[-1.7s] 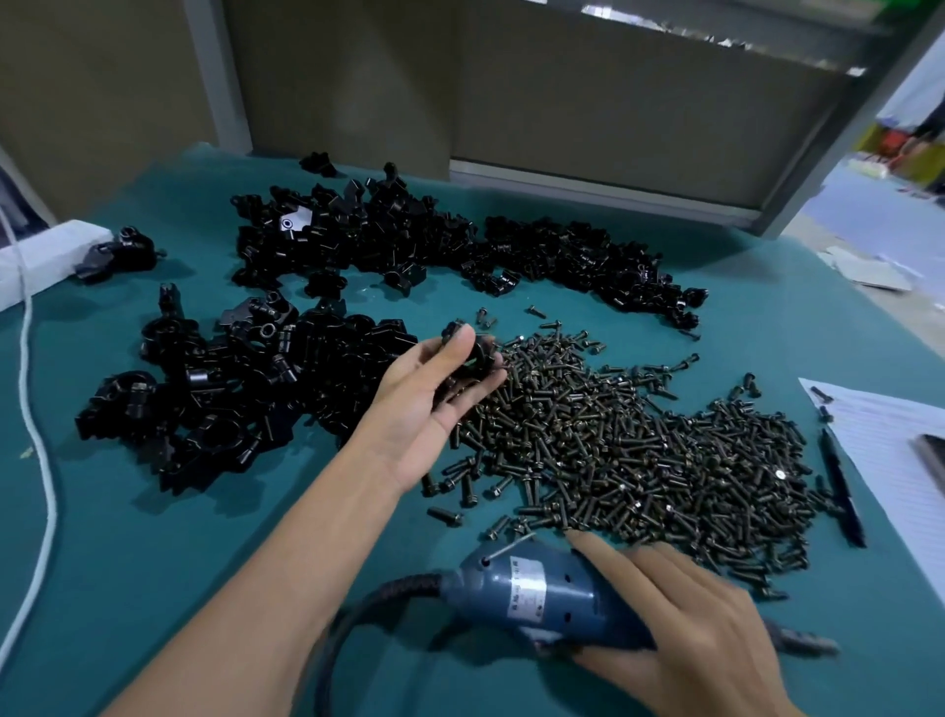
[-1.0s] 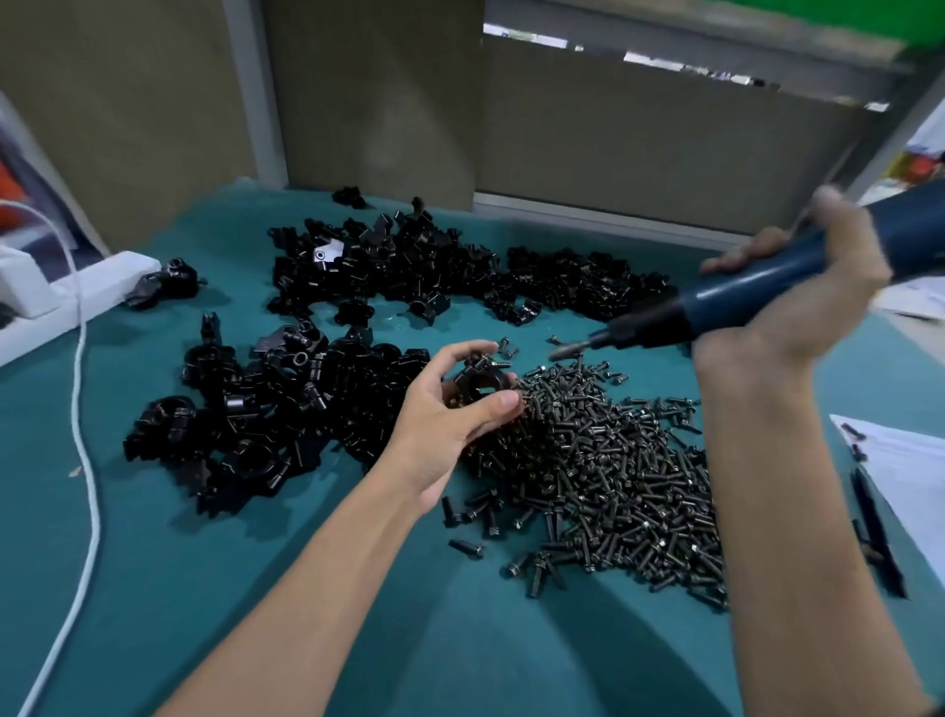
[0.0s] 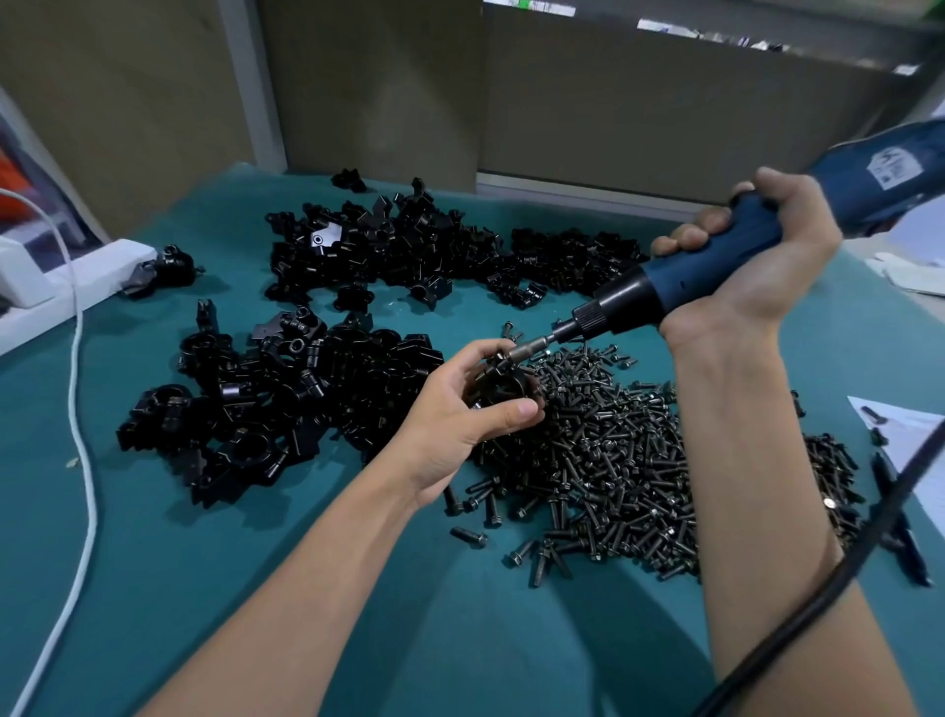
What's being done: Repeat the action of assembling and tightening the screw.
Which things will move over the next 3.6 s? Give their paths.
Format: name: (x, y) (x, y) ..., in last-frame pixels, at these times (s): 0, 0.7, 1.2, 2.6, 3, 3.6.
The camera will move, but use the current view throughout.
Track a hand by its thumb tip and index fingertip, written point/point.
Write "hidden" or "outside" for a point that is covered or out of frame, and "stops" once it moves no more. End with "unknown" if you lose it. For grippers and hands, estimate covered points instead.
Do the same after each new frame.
blue electric screwdriver: (746, 248) (743, 244) (741, 246) hidden hidden (789, 217)

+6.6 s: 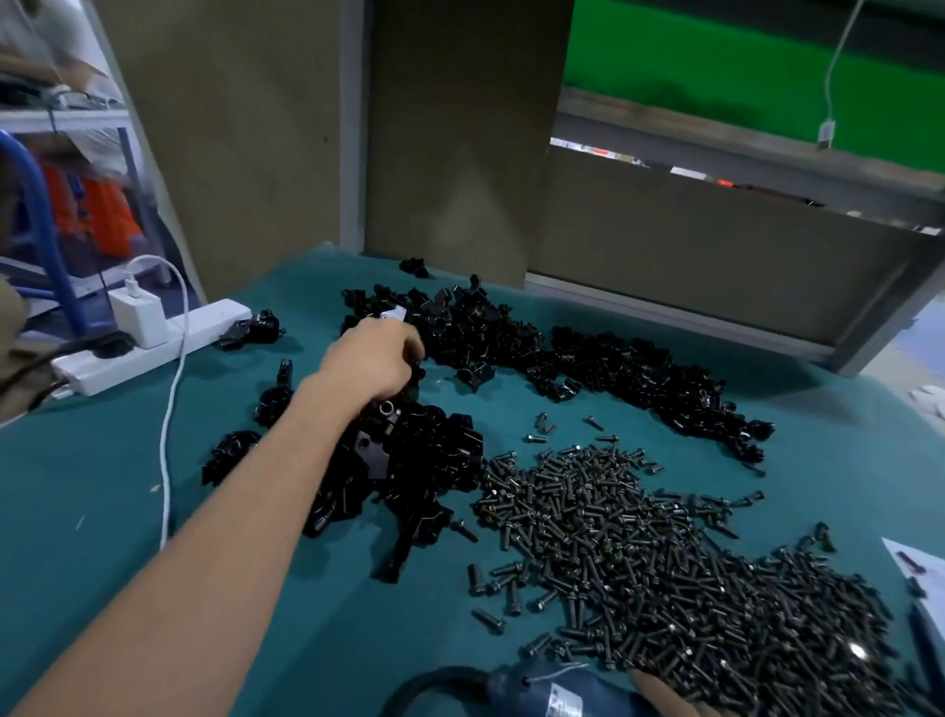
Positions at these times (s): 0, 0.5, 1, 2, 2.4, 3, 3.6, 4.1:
black clamp body: hidden (408, 362) (477, 295) (535, 457) (558, 482) (544, 471) (520, 443) (520, 452)
black clamp cap: hidden hidden hidden (568, 389) (576, 451) (563, 452) (533, 430) (533, 436)
dark metal screw: hidden hidden hidden hidden hidden hidden (514, 563) (548, 471)
left hand: (388, 355)/(422, 350) (403, 376)/(418, 377) (498, 295)/(490, 295) (543, 468)/(550, 434) (568, 475)/(567, 444) (552, 457)/(561, 441) (523, 425)/(532, 427) (526, 429)/(531, 429)

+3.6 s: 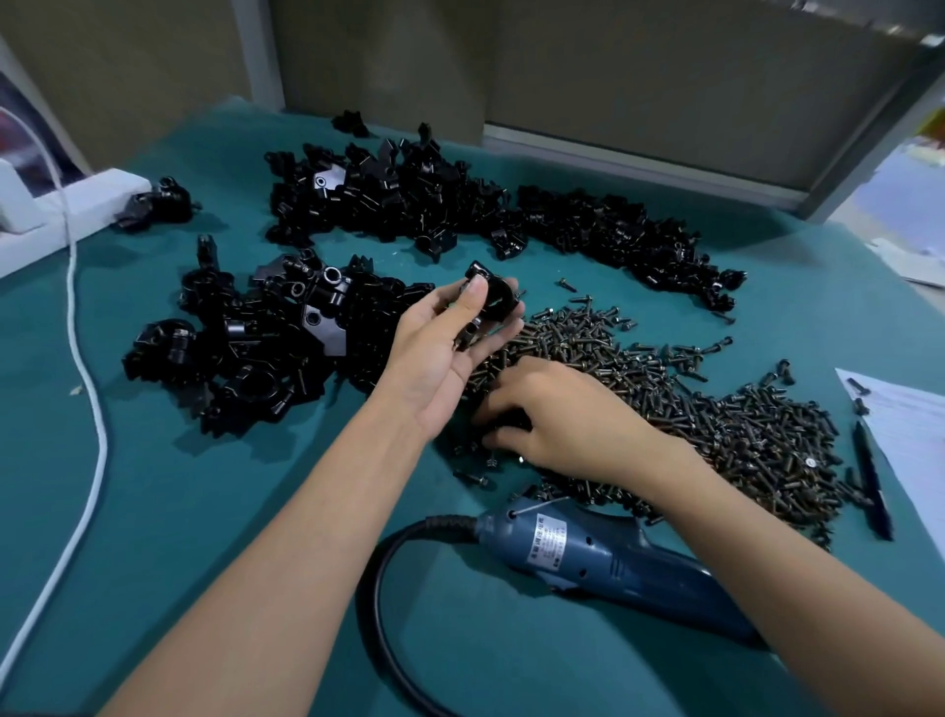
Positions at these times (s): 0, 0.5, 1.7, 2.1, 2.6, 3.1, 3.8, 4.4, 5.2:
black clamp body: (481, 308) (483, 318) (484, 310) (483, 314) (502, 325) (521, 335) (497, 320) (513, 331) (498, 329)
black clamp cap: (495, 291) (496, 300) (494, 297) (495, 299) (515, 310) (535, 325) (511, 308) (529, 319) (512, 318)
dark metal screw: (484, 430) (514, 334) hidden hidden hidden hidden hidden hidden hidden
dark metal screw: hidden hidden hidden (566, 429) (563, 295) (540, 311) (512, 287) (522, 287) (510, 292)
dark metal screw: hidden hidden hidden hidden hidden hidden (659, 436) (552, 321) hidden
left hand: (484, 287)/(494, 288) (488, 292)/(494, 293) (483, 290)/(492, 290) (481, 290)/(489, 293) (505, 302)/(507, 297) (530, 323)/(528, 311) (495, 298)/(509, 296) (510, 301)/(529, 306) (532, 336)/(518, 300)
right hand: (477, 434)/(463, 422) (521, 338)/(515, 339) (610, 396)/(581, 382) (547, 449)/(557, 411) (581, 292)/(565, 289) (552, 307)/(540, 301) (655, 439)/(646, 432) (566, 315)/(555, 313) (556, 568)/(577, 491)

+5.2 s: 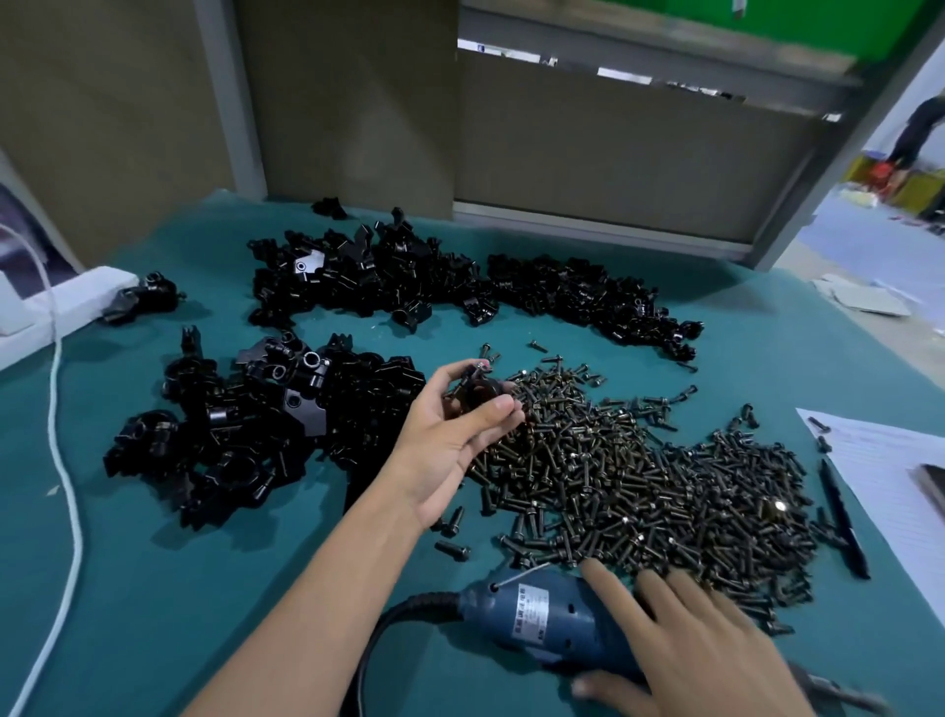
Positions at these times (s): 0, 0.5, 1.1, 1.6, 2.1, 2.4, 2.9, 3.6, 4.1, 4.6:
blue electric screwdriver: (617, 633) (659, 462) (706, 271) (679, 270) (691, 267) (689, 269) (683, 267) (680, 266) (691, 253) (759, 237)
black clamp body: (475, 399) (471, 405) (480, 408) (475, 410) (483, 415) (482, 415) (483, 416) (481, 413) (499, 427) (482, 405)
black clamp cap: (487, 387) (484, 394) (492, 397) (487, 400) (496, 405) (496, 406) (497, 407) (495, 405) (512, 416) (496, 394)
dark metal screw: (484, 364) (481, 378) (486, 382) (481, 385) (489, 390) (490, 389) (485, 391) (482, 390) hidden hidden
left hand: (507, 405)/(492, 369) (511, 418)/(498, 372) (516, 427)/(512, 374) (513, 427)/(506, 374) (520, 436)/(510, 383) (522, 440)/(512, 385) (526, 437)/(517, 381) (528, 433)/(515, 397) (531, 445)/(534, 414) (513, 427)/(511, 396)

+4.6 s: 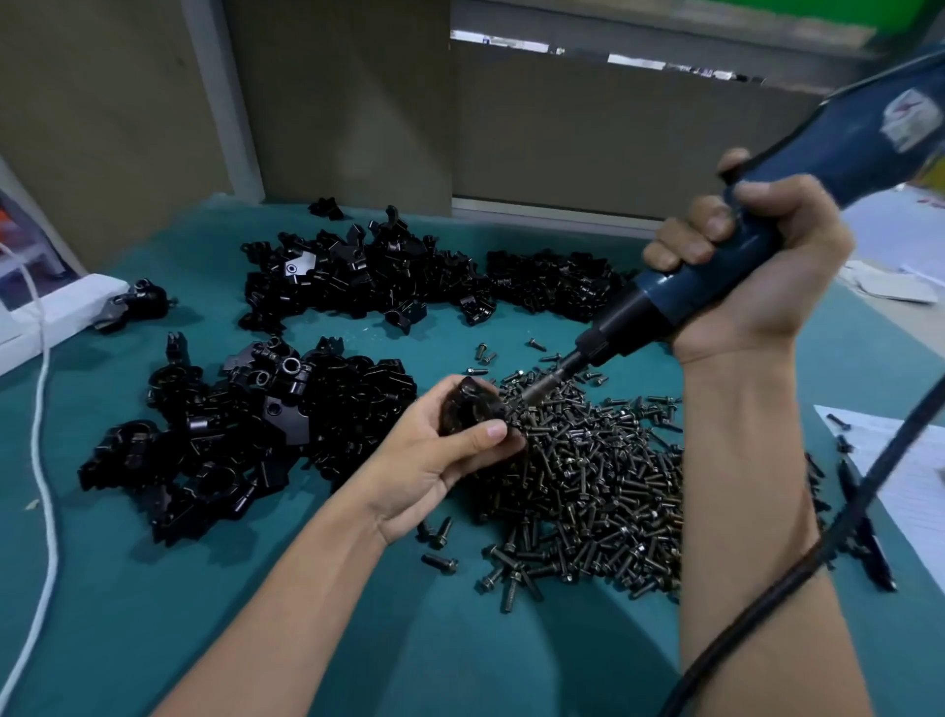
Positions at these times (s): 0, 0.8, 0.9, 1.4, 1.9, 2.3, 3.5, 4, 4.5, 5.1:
blue electric screwdriver: (760, 225) (708, 230) (709, 231) (701, 239) (702, 239) (698, 243) hidden hidden hidden hidden
black clamp body: hidden hidden hidden hidden hidden hidden hidden hidden (417, 313) (436, 353)
right hand: (729, 199)/(723, 176) (665, 211)/(672, 199) (664, 210)/(675, 199) (662, 215)/(670, 206) (663, 217)/(666, 204) (667, 219)/(662, 201) unknown

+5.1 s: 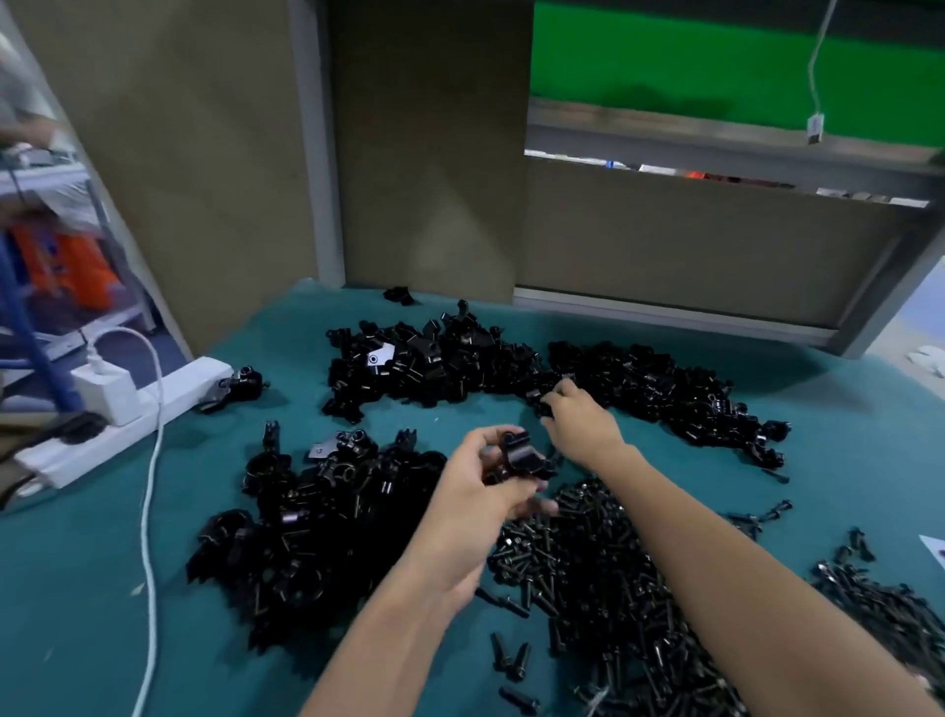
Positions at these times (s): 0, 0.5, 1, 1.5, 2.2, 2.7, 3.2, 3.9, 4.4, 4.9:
black clamp body: (520, 460) (538, 516) (550, 512) (563, 520) (563, 522) (565, 528) (566, 527) (573, 528) (566, 520) (566, 524)
black clamp cap: (543, 399) (536, 393) (565, 464) (576, 497) (574, 511) (578, 516) (578, 513) (587, 514) (578, 506) (578, 512)
dark metal screw: hidden hidden hidden hidden hidden hidden (770, 550) (605, 487) (593, 494) (583, 494)
left hand: (530, 484)/(527, 439) (529, 495)/(555, 489) (563, 507)/(560, 474) (570, 515)/(571, 482) (562, 509)/(567, 501) (564, 514)/(568, 502) (567, 512)/(571, 502) (580, 517)/(581, 494) (567, 507)/(571, 489) (568, 512)/(568, 495)
right hand: (546, 416)/(547, 396) (527, 393)/(543, 398) (563, 438)/(548, 480) (579, 466)/(551, 508) (810, 494)/(774, 484) (836, 534)/(815, 520) (791, 558)/(757, 551) (598, 493)/(604, 483) (605, 489)/(591, 465) (768, 610)/(767, 607)

